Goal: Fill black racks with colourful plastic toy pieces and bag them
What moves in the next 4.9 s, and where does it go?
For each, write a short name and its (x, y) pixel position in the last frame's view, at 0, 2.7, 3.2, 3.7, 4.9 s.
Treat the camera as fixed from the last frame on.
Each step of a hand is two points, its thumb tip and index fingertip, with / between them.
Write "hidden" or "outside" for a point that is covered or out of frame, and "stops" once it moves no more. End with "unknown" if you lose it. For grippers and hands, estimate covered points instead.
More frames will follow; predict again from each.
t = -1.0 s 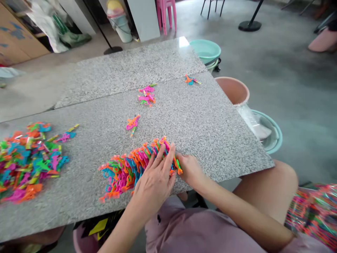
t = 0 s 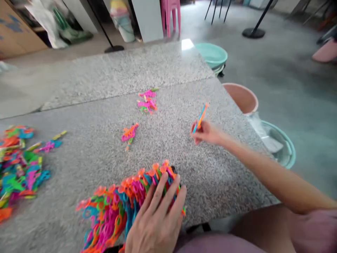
black rack filled with colourful toy pieces: (129, 205) (191, 217) (191, 217) (191, 217) outside
clear plastic bag: hidden outside outside (178, 72) (152, 185)
right hand: (195, 128)/(194, 128) outside unknown

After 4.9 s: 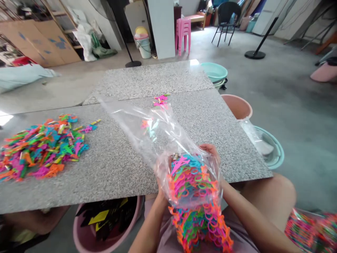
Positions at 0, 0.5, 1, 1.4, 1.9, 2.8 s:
black rack filled with colourful toy pieces: (195, 202) (201, 209) (200, 204) (201, 204) (201, 204) outside
clear plastic bag: (163, 148) (169, 145) (180, 153) (180, 156) (188, 167) outside
right hand: (198, 156)/(194, 152) (204, 155)/(202, 148) (211, 190)/(207, 189) (220, 190)/(215, 191) (233, 216)/(225, 213) outside/(150, 202)

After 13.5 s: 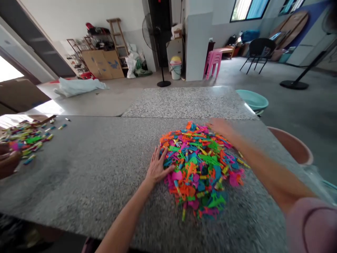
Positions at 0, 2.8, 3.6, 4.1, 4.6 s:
pile of colourful plastic toy pieces: (200, 165) (228, 176) stops
left hand: (173, 167)/(167, 149) (192, 168)/(188, 156) (235, 243)/(216, 208) (126, 248)/(122, 243) outside
right hand: (203, 124)/(210, 124) (213, 229)/(204, 217) (245, 222)/(240, 205) (241, 226)/(237, 212) (245, 240)/(240, 226)

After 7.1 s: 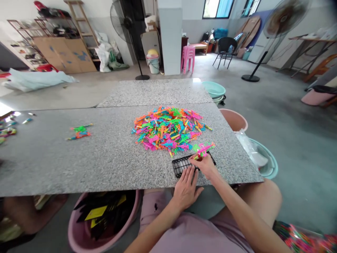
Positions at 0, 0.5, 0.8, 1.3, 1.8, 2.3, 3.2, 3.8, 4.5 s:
pink and green toy piece: (202, 150) (187, 166) (180, 169) (174, 171) stops
blue and pink toy piece: hidden hidden hidden hidden hidden (193, 157) (174, 159) stops
green and blue toy piece: hidden hidden hidden hidden hidden hidden hidden (192, 140) (185, 168)
left hand: (203, 188)/(198, 171) (203, 189)/(201, 176) (201, 188)/(202, 177) (178, 181)/(171, 174) (178, 175)/(176, 175) stops
right hand: (190, 159)/(190, 159) (180, 175)/(182, 174) (179, 176)/(180, 175) (201, 160)/(199, 155) (192, 143)/(190, 142) (185, 161)/(184, 160) (182, 155)/(176, 150) (194, 146)/(194, 142) (184, 174)/(184, 176)

